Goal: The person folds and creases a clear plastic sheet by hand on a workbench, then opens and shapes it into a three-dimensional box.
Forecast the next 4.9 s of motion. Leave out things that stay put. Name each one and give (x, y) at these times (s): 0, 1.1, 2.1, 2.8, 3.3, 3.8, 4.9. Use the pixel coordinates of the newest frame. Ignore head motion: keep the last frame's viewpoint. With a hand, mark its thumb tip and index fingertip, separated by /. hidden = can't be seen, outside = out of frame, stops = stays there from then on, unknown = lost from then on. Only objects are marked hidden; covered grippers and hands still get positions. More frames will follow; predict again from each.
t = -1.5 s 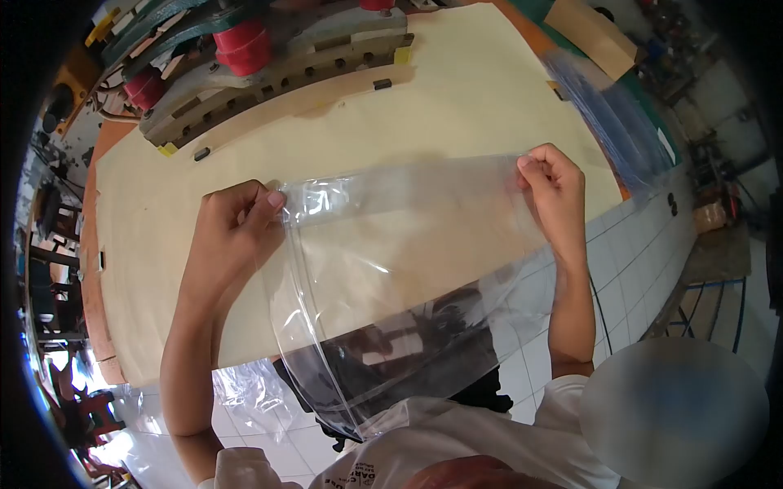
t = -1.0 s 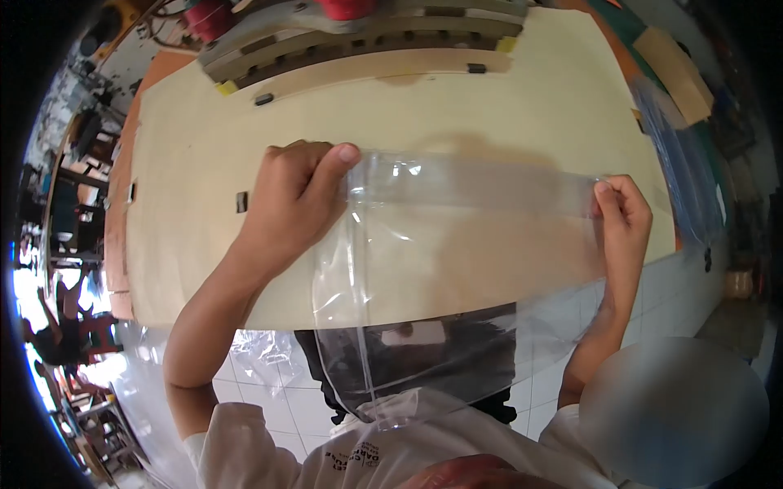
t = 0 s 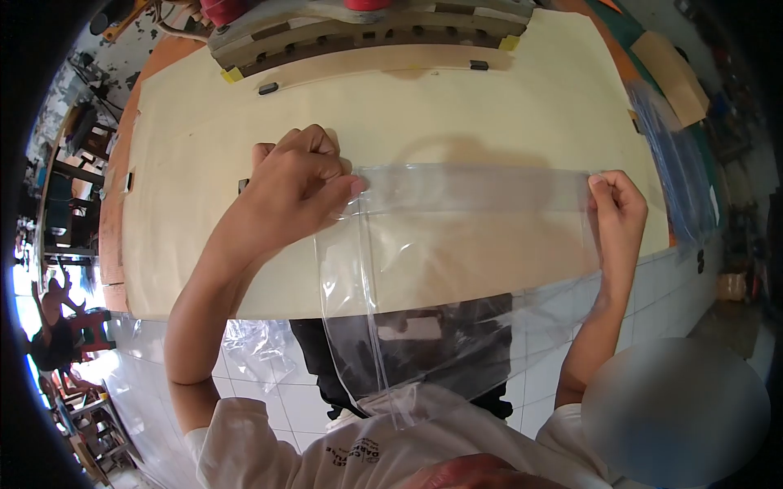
left hand: (353, 188)/(331, 194) (350, 193)/(330, 199) (336, 182)/(326, 199) (337, 210)/(334, 222) (338, 206)/(327, 225) (327, 204)/(320, 216) (450, 259)/(466, 185)
right hand: (595, 178)/(594, 191) (593, 181)/(595, 187) (564, 197)/(574, 172) (567, 196)/(574, 164) unknown

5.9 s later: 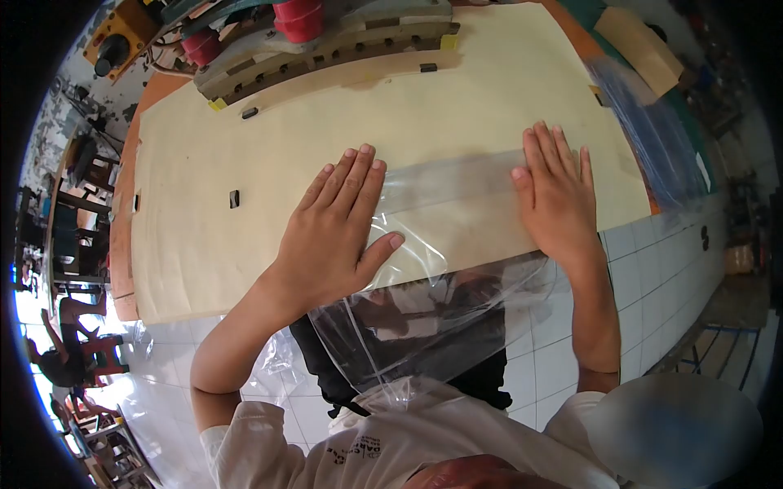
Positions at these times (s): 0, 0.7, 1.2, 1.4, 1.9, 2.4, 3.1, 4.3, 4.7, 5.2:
clear plastic sheet (gusseted bag): (431, 269) (468, 247) (470, 247) (463, 250) (441, 257) (424, 262) (410, 267) (423, 261) (424, 260) (429, 258)
left hand: (392, 234)/(374, 163) (399, 231)/(378, 160) (389, 237)/(377, 160) (371, 201)/(366, 145) (287, 219)/(285, 218) (282, 223)/(281, 232) (298, 226)/(293, 236) (356, 148)/(316, 190) (348, 156)/(323, 187) (349, 129)/(329, 143)
right hand: (522, 170)/(530, 131) (470, 222)/(469, 152) (507, 200)/(509, 143) (506, 202)/(511, 146) (504, 202)/(506, 144) (498, 201)/(501, 144) (496, 201)/(498, 143) (499, 201)/(501, 144) (499, 200)/(501, 144) (501, 186)/(504, 134)

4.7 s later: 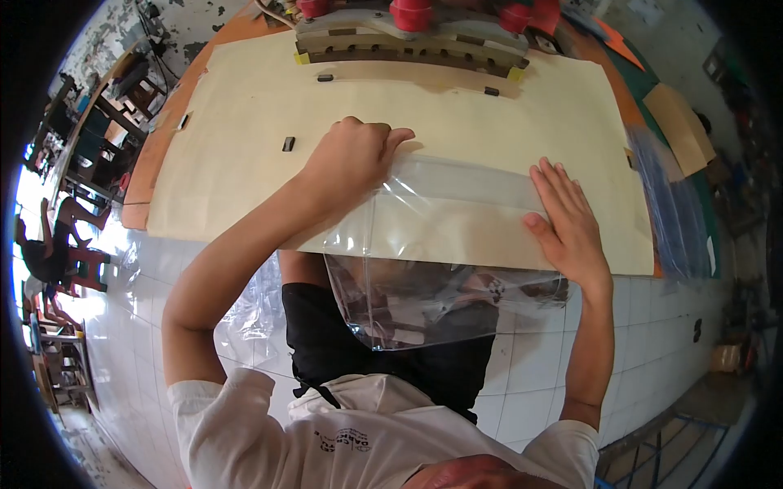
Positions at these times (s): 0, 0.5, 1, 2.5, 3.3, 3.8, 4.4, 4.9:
clear plastic sheet (gusseted bag): (447, 249) (450, 251) (475, 235) (470, 203) (475, 193) (482, 189) (473, 188) (458, 174)
left hand: (411, 137)/(377, 158) (416, 117)/(393, 124) (469, 162)/(465, 136) (429, 159)/(435, 110) (424, 167)/(421, 113) (434, 181)/(423, 121) (432, 180)/(419, 118) (409, 157)/(396, 105)
right hand: (525, 216)/(538, 170) (529, 206)/(542, 164) (542, 177)/(550, 142) (524, 141)/(529, 112) (523, 141)/(532, 111) (537, 127)/(547, 111) (561, 119)/(566, 132) (545, 96)/(545, 100)

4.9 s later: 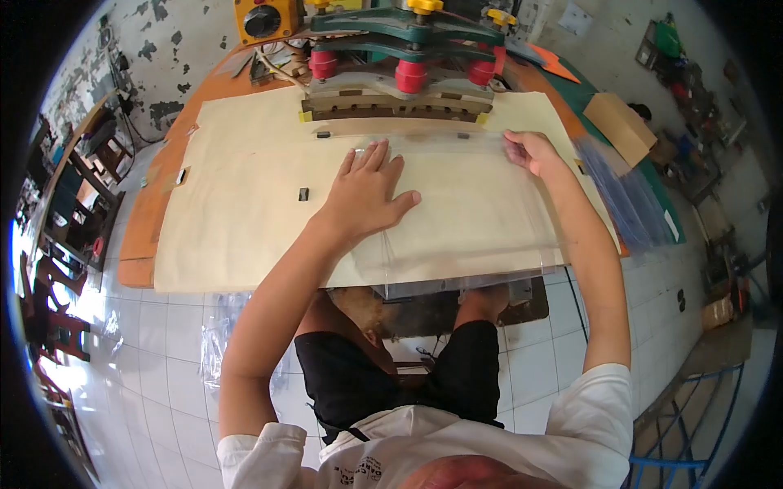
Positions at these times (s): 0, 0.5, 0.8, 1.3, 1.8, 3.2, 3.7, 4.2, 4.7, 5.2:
clear plastic sheet (gusseted bag): (447, 208) (456, 188) (468, 188) (470, 191) (474, 195) (455, 184) (454, 190) (453, 189) (459, 189) (462, 189)
left hand: (415, 197)/(395, 155) (396, 153)/(395, 158) (398, 232)/(404, 188) (387, 225)/(407, 210) (376, 221)/(407, 211) (355, 221)/(364, 209) (427, 203)/(435, 170) (428, 225)/(438, 196) stops
right hand: (504, 131)/(505, 135) (518, 121)/(513, 127) (567, 165)/(554, 152) (551, 233)/(546, 223) (546, 259)/(546, 239) (542, 257)/(537, 240) (544, 256)/(537, 239) (545, 254)/(538, 239) (545, 248)/(542, 237) (542, 249)/(546, 238)

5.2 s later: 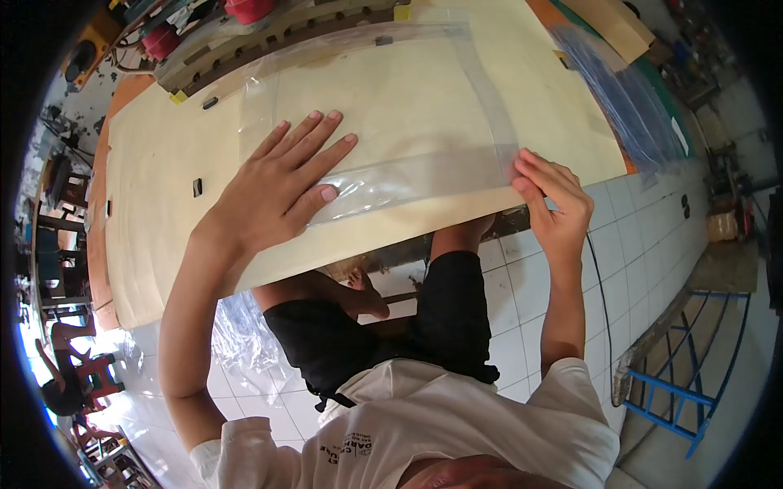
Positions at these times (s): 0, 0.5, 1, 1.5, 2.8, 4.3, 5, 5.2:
clear plastic sheet (gusseted bag): (377, 117) (378, 120) (373, 126) (374, 123) (368, 136) (361, 134) (348, 143) (351, 143)
left hand: (331, 188)/(348, 135) (329, 188)/(349, 138) (327, 189)/(345, 139) (325, 190)/(345, 139) (327, 197)/(345, 146) (343, 230)/(349, 156) (244, 185)/(260, 151) (239, 202)/(255, 170)
right hand: (515, 181)/(520, 164) (528, 171)/(526, 145) (523, 189)/(521, 149) (526, 165)/(530, 149) (529, 181)/(521, 170) (418, 192)/(400, 137) (418, 198)/(404, 140) (431, 198)/(414, 138)

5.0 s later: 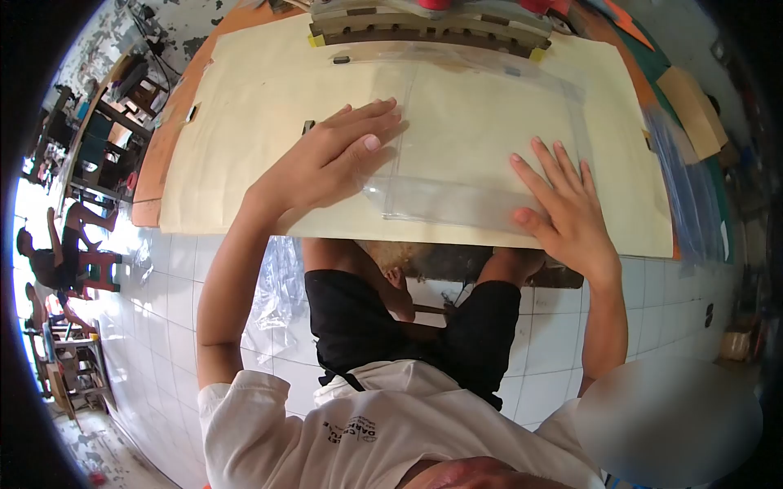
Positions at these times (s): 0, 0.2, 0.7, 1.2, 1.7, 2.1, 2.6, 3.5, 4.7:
clear plastic sheet (gusseted bag): (477, 147) (480, 148) (489, 156) (500, 172) (501, 169) (487, 177) (477, 182) (480, 194) (471, 198)
left hand: (378, 141)/(395, 121) (365, 154)/(386, 134) (437, 257)/(458, 207) (442, 250)/(480, 209) (448, 240)/(474, 200) (431, 243)/(461, 203) (431, 247)/(465, 207) (439, 248)/(479, 220) (435, 256)/(472, 233)
right hand: (513, 215)/(516, 163) (523, 219)/(524, 165) (532, 228)/(535, 175) (614, 221)/(614, 206) (634, 206)/(615, 188) (584, 236)/(567, 215) (516, 246)/(498, 172) (418, 206)/(417, 185) (397, 195)/(414, 175)

